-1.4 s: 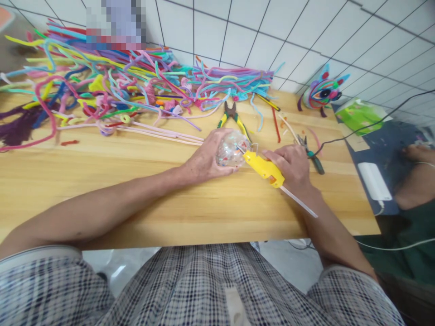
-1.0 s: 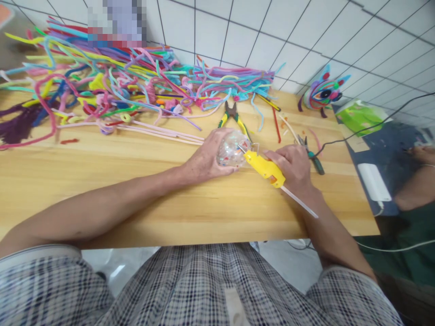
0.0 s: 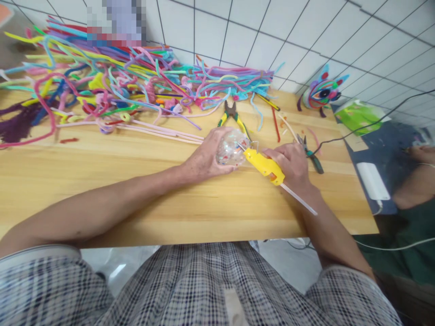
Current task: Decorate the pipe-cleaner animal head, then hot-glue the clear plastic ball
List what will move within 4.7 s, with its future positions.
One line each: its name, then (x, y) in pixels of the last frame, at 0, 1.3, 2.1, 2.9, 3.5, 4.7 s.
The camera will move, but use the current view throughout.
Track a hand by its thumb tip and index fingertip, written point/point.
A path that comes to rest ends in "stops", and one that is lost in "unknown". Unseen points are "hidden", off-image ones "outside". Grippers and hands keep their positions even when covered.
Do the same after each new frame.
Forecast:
right hand: (266, 164)/(261, 148) (268, 170)/(264, 146) (270, 162)/(264, 149) (283, 155)/(264, 149) (279, 155)/(264, 147) (274, 162)/(268, 153)

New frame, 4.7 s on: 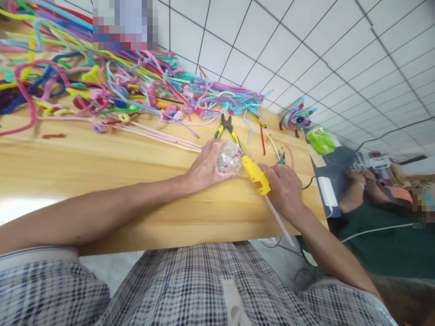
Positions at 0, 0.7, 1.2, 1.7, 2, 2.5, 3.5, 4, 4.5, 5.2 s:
right hand: (262, 174)/(258, 166) (263, 180)/(260, 171) (263, 180)/(257, 173) stops

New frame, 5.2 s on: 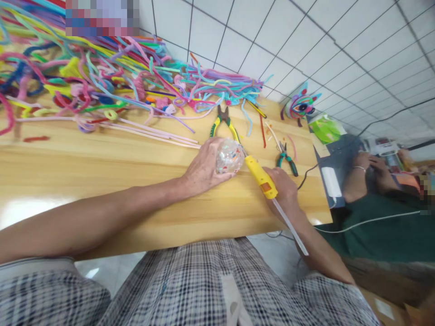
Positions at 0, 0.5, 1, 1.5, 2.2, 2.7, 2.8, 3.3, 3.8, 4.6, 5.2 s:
yellow hot glue gun: (261, 177) (259, 177) (257, 178) (255, 180) (252, 177) (251, 179) (255, 177) (254, 177) (253, 176) (255, 176) (251, 179)
right hand: (263, 178)/(258, 171) (260, 179)/(254, 169) (259, 180)/(254, 170) (257, 181)/(251, 170) (256, 180)/(249, 170) (255, 180)/(249, 170) (257, 179)/(252, 169) stops

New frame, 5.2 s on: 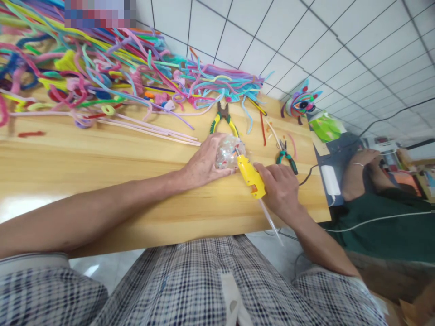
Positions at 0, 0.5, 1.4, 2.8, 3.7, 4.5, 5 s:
yellow hot glue gun: (251, 177) (252, 178) (248, 178) (261, 170) (260, 173) (260, 174) (257, 179)
right hand: (258, 175)/(253, 165) (258, 179)/(252, 166) (261, 174)/(250, 164) (263, 169)/(257, 157) (265, 169)/(256, 160) (262, 172)/(255, 160) (260, 177)/(253, 167)

